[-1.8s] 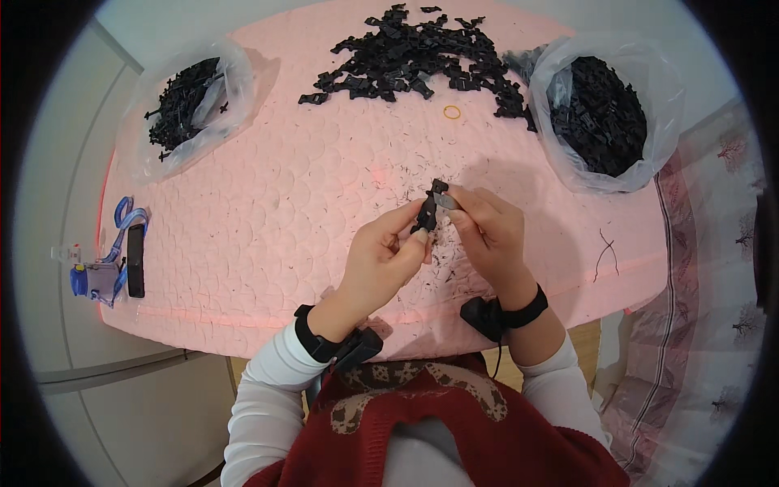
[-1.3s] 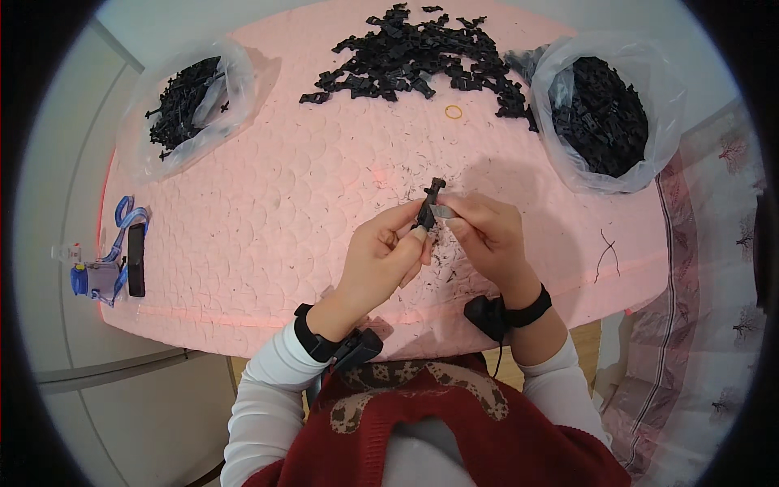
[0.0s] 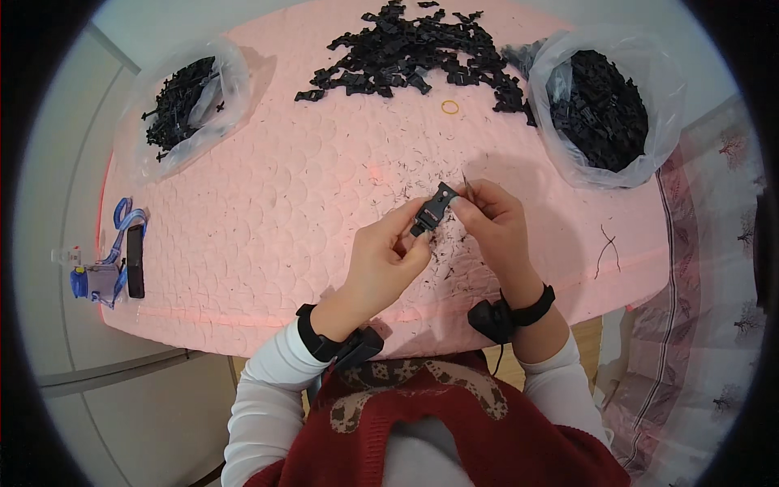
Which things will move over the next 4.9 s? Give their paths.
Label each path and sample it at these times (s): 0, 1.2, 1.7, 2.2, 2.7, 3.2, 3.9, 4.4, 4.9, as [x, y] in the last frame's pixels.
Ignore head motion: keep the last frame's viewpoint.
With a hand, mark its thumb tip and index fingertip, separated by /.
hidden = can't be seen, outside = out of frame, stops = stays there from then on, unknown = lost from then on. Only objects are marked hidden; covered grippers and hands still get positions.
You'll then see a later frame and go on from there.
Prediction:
black plastic part: [433, 211] [430, 210] [438, 222] [448, 205] [449, 220] [422, 198] stops
small metal blade: [469, 189] [450, 214] [467, 197] [491, 183] [487, 187] [457, 203] [430, 221] [431, 219] [434, 210]
left hand: [423, 235]/[426, 206] [409, 224]/[421, 203] [420, 231]/[428, 219] [416, 213]/[440, 224] [426, 239]/[456, 242] [411, 224]/[429, 209] [405, 219]/[415, 198] [405, 222]/[416, 200] [416, 226]/[422, 219]
right hand: [458, 200]/[450, 193] [453, 221]/[442, 206] [460, 205]/[451, 197] [474, 190]/[466, 186] [469, 198]/[459, 198] [454, 209]/[447, 188] [439, 224]/[433, 203] [440, 221]/[435, 201] [442, 214]/[438, 193]

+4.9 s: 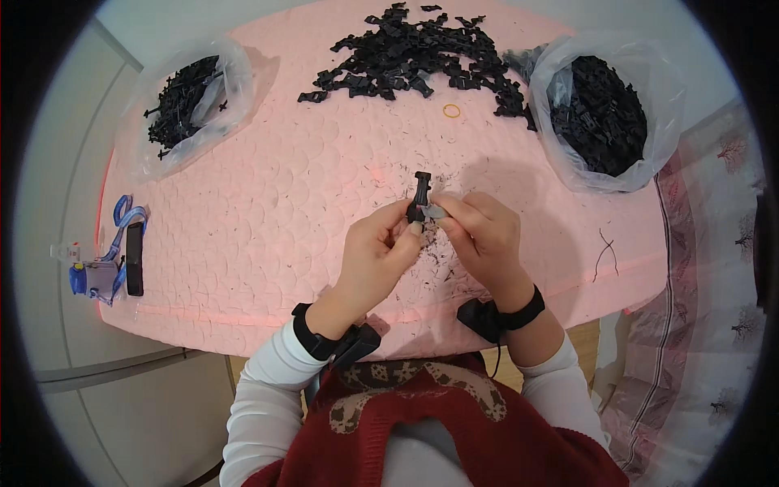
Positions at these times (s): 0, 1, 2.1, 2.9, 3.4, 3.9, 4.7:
small metal blade: [436, 212] [443, 207] [441, 212] [442, 209] [440, 204] [440, 206] [481, 187]
left hand: [417, 227]/[424, 220] [411, 227]/[418, 211] [413, 231]/[420, 211] [414, 235]/[421, 210] [414, 233]/[424, 212] [419, 236]/[426, 217] [417, 229]/[434, 233]
right hand: [443, 216]/[440, 195] [452, 211]/[445, 194] [450, 216]/[442, 200] [449, 212]/[446, 196] [450, 208]/[448, 190] [452, 207]/[447, 192] [470, 186]/[466, 177]

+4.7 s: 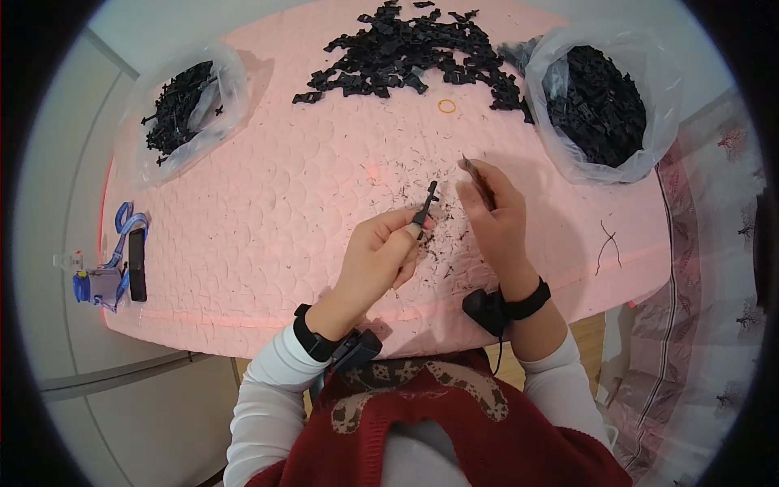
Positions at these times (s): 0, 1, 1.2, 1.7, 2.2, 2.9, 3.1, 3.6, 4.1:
black plastic part: [426, 206] [421, 206] [415, 205] [415, 207] [416, 207] [415, 206] [419, 205] [432, 227] [432, 230]
small metal blade: [478, 181] [452, 197] [433, 220] [432, 213] [432, 220] [435, 205] [462, 190] [461, 196] [462, 201]
left hand: [414, 226]/[432, 230] [409, 225]/[427, 221] [410, 229]/[417, 209] [412, 230]/[416, 210] [415, 232]/[416, 209] [413, 231]/[415, 211] [409, 223]/[424, 222] [416, 221]/[444, 242] [413, 225]/[446, 237]
right hand: [467, 181]/[462, 172] [458, 201]/[447, 191] [445, 222]/[437, 207] [443, 220]/[440, 202] [443, 222]/[439, 205] [451, 209]/[447, 195] [461, 198]/[455, 184] [451, 211]/[441, 210] [448, 212]/[439, 211]

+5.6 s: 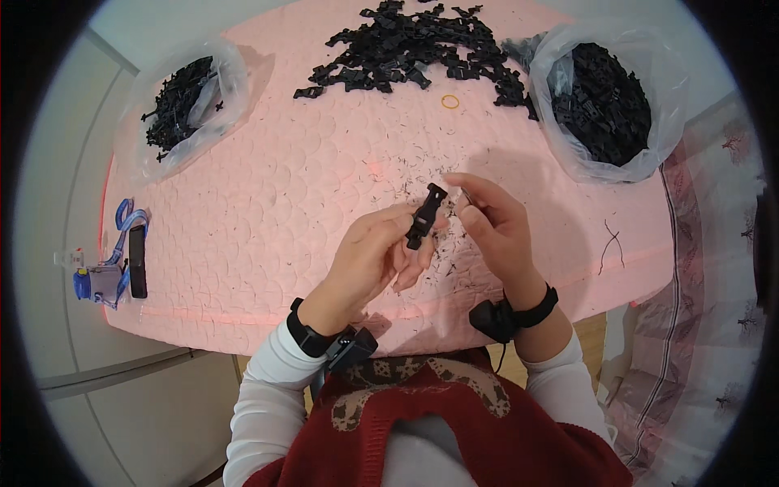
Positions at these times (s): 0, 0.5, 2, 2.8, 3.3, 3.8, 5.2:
black plastic part: [426, 215] [437, 217] [419, 203] [415, 199] [418, 203] [423, 208] [426, 207]
small metal blade: [466, 198] [474, 197] [431, 214] [435, 207] [435, 212] [436, 207] [457, 194]
left hand: [411, 222]/[441, 220] [437, 242]/[439, 218] [416, 230]/[432, 219] [415, 227]/[429, 217] [419, 233]/[432, 218] [420, 234]/[436, 218] [403, 206]/[432, 228]
right hand: [460, 208]/[447, 194] [459, 200]/[458, 214] [442, 218]/[439, 198] [449, 213]/[441, 201] [445, 216]/[439, 202] [449, 210]/[444, 196] [451, 207]/[442, 206]

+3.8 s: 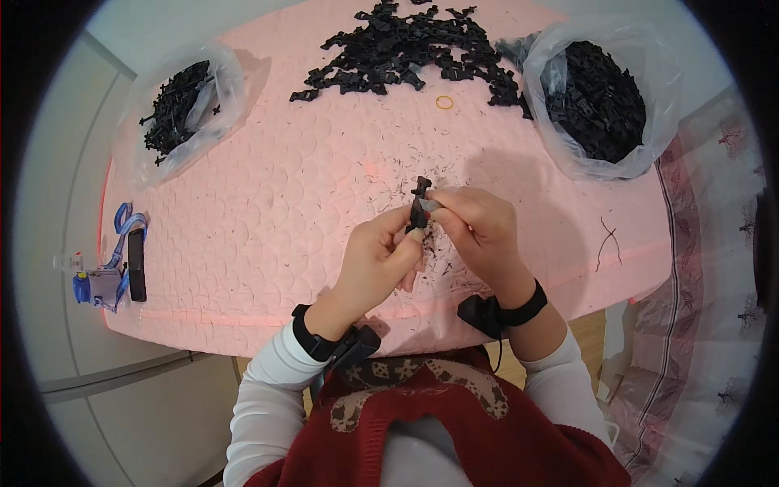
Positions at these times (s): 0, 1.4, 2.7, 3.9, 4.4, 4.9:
small metal blade: [431, 206] [451, 193] [446, 190] stops
left hand: [415, 233]/[431, 217] [397, 206]/[427, 227] [418, 223]/[419, 237] [420, 228]/[410, 241] stops
right hand: [443, 209]/[438, 195] [445, 206]/[437, 205] [464, 194]/[455, 188] [450, 201]/[443, 197] [447, 199]/[438, 197] [448, 197]/[445, 198]

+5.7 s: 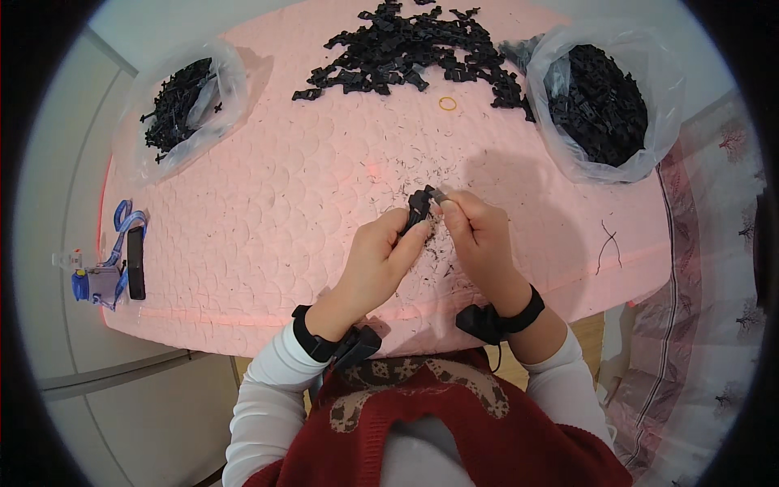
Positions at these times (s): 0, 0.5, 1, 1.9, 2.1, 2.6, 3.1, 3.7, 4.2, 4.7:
small metal blade: [439, 197] [435, 202] [437, 201] [461, 197] [455, 201] [458, 209] [458, 197] [467, 215] [475, 205] [440, 207]
left hand: [422, 227]/[413, 243] [420, 226]/[416, 242] [422, 228]/[419, 238] [424, 236]/[427, 254] [428, 234]/[425, 242] [429, 237]/[419, 237] [426, 232]/[430, 253] [430, 238]/[428, 244] [421, 229]/[430, 257] [417, 229]/[421, 243]
right hand: [448, 205]/[440, 202] [441, 212]/[434, 208] [447, 207]/[442, 203] [451, 209]/[435, 193] [450, 210]/[435, 192] [450, 218]/[433, 199] [447, 213]/[438, 190] [445, 220]/[446, 216] [462, 200]/[453, 183] [455, 209]/[446, 190]

